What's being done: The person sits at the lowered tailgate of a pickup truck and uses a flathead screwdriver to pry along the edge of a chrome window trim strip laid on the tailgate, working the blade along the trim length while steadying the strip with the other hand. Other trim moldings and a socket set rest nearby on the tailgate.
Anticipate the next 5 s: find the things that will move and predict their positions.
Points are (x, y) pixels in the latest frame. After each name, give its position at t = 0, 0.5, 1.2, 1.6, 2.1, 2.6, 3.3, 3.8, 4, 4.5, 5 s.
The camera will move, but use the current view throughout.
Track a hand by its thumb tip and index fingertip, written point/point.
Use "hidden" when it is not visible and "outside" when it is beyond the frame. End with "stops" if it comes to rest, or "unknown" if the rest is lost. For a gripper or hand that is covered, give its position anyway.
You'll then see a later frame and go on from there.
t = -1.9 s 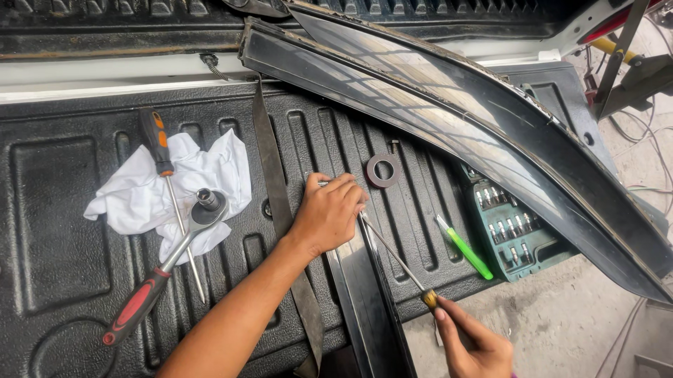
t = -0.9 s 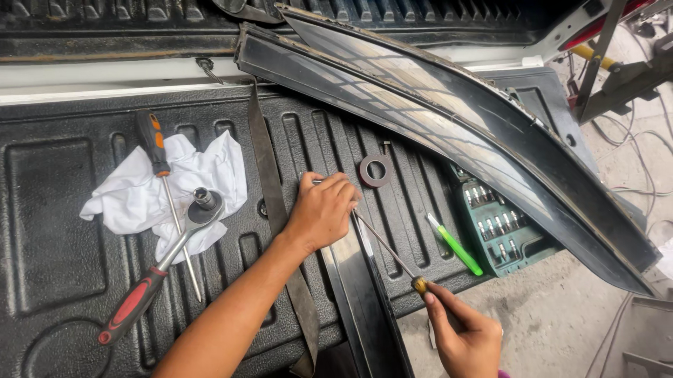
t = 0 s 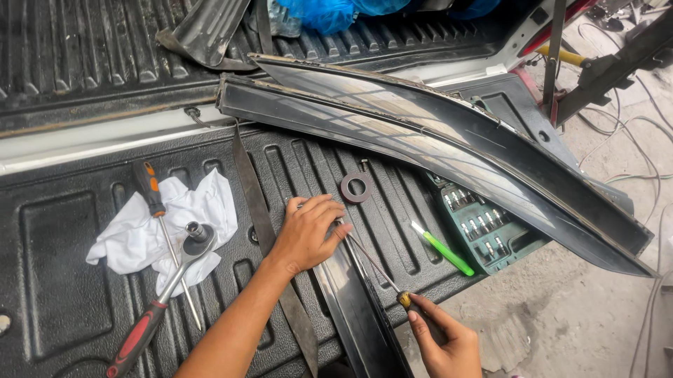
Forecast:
flathead screwdriver with yellow and black handle: (399, 292) (403, 288) (389, 309) (384, 291) (387, 289) (389, 290) (389, 283) (395, 293) stops
left hand: (346, 226)/(342, 213) (342, 228)/(336, 224) (337, 222)/(333, 219) (337, 221)/(333, 217) (337, 221)/(336, 201) (338, 222)/(336, 206) (337, 221)/(337, 201) stops
right hand: (412, 316)/(416, 297) (424, 323)/(441, 302) (403, 336)/(408, 318) (403, 327)/(407, 310) (405, 322)/(408, 306) (411, 323)/(412, 308) (413, 315)/(416, 301) (419, 324)/(420, 311) (423, 321)/(425, 309) (423, 317)/(424, 307) (418, 317)/(419, 307)

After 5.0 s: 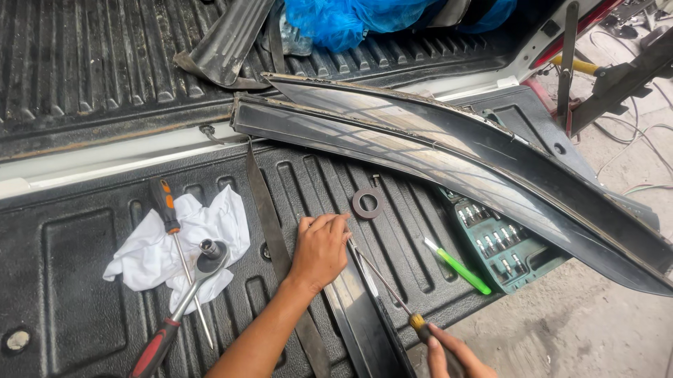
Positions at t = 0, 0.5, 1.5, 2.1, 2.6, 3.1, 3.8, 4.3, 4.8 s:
flathead screwdriver with yellow and black handle: (410, 313) (432, 314) (411, 310) (413, 301) (421, 307) (422, 311) (413, 306) (421, 306) (412, 303)
right hand: (433, 337)/(433, 326) (450, 338)/(449, 327) (433, 337)/(434, 325) (440, 332)/(441, 318) (449, 332)/(450, 321) (447, 332)/(446, 321) (438, 335)/(439, 322) (446, 332)/(448, 319) (439, 333)/(441, 321)

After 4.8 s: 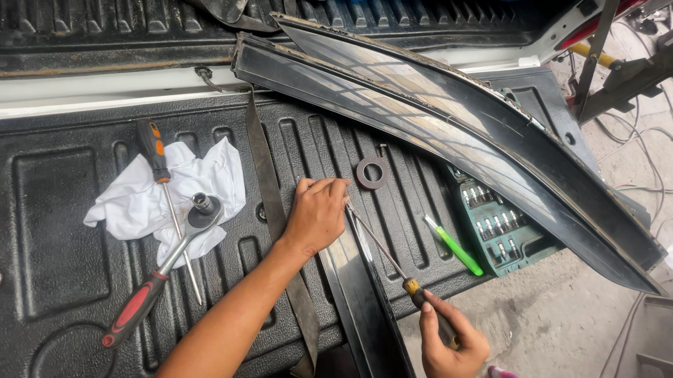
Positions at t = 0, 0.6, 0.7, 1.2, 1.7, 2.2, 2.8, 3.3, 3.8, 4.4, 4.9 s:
flathead screwdriver with yellow and black handle: (405, 277) (411, 281) (408, 277) (405, 277) (401, 289) (393, 290) (394, 301) (401, 297) (400, 295) (406, 298) (410, 306)
straight glossy black window trim strip: (354, 286) (356, 287) (356, 288) (356, 287) (356, 289) (355, 292) (353, 293) (357, 295) (355, 299) (360, 306) (365, 310)
left hand: (345, 198)/(347, 187) (346, 201)/(348, 189) (346, 199)/(348, 189) (346, 200)/(347, 189) (350, 200)/(347, 192) (365, 220)/(352, 198) (351, 207)/(345, 208) (352, 205)/(346, 202) (351, 209)/(350, 201) (354, 210)/(347, 207) (355, 213)/(352, 202)
right hand: (428, 308)/(431, 297) (433, 307)/(435, 295) (432, 307)/(435, 295) (430, 308)/(433, 297) (419, 320)/(421, 306) (410, 320)/(412, 307) (407, 336)/(413, 320) (403, 320)/(409, 297) (403, 316)/(410, 292) (410, 321)/(416, 300) (420, 333)/(425, 312)

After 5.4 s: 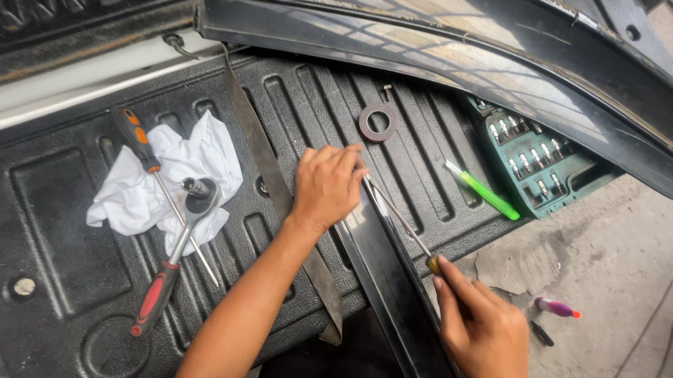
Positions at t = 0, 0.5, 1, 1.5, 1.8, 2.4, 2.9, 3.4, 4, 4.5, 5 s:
flathead screwdriver with yellow and black handle: (429, 255) (434, 254) (435, 251) (441, 248) (445, 246) (445, 257) (437, 254) (439, 256) (433, 251) (429, 255) (434, 266)
straight glossy black window trim strip: (384, 270) (389, 272) (388, 274) (389, 272) (389, 271) (386, 268) (381, 262) (382, 258) (377, 245) (376, 252) (377, 260)
left hand: (364, 169)/(358, 165) (368, 172)/(364, 161) (368, 174)/(365, 158) (368, 172)/(365, 160) (370, 173)/(366, 160) (367, 168)/(365, 153) (366, 165)/(364, 154) (368, 164)/(366, 153) (369, 162)/(363, 149) (380, 176)/(368, 167) (375, 170)/(367, 171)
right hand: (439, 282)/(443, 260) (447, 283)/(450, 262) (450, 280)/(453, 259) (456, 276)/(459, 253) (462, 273)/(465, 251) (458, 279)/(461, 257) (445, 278)/(453, 260) (447, 282)/(454, 259) (444, 267)/(450, 254) (438, 279)/(446, 260) (440, 289)/(448, 267)

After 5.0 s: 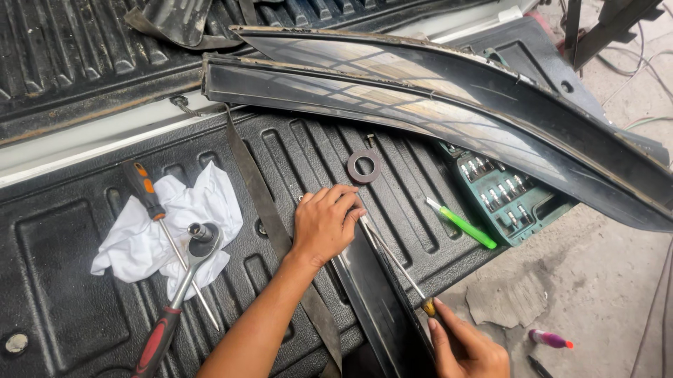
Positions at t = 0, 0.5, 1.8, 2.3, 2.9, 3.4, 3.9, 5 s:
flathead screwdriver with yellow and black handle: (423, 297) (420, 280) (421, 277) (434, 284) (431, 285) (432, 279) (420, 276) (429, 282)
straight glossy black window trim strip: (370, 294) (367, 288) (368, 283) (369, 272) (372, 279) (370, 274) stops
left hand: (363, 209)/(356, 210) (362, 207)/(355, 205) (360, 207)/(354, 194) stops
right hand: (431, 319)/(436, 297) (435, 307)/(440, 287) (437, 303)/(440, 287) (445, 293)/(447, 278) (446, 299)/(447, 282) (444, 291)/(446, 278) (434, 289)/(438, 274) (436, 285)/(439, 272)

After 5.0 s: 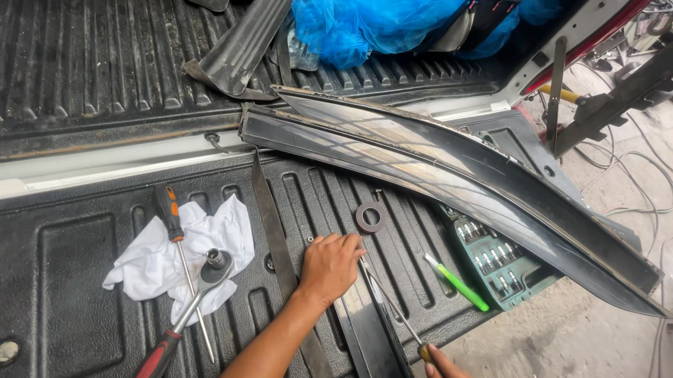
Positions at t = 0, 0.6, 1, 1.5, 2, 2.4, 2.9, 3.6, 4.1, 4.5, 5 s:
flathead screwdriver with yellow and black handle: (420, 342) (419, 340) (416, 332) (414, 330) (435, 340) (419, 334) (418, 339) (419, 332) (422, 331) stops
right hand: (426, 346)/(429, 333) (416, 331)/(419, 317) (412, 329)/(415, 314) (416, 332)/(419, 318) (420, 335)/(423, 320) (426, 345)/(430, 329) (424, 349)/(427, 334) (433, 349)/(435, 337) (435, 347)/(434, 332) (442, 345)/(441, 335) (437, 339)/(438, 328)

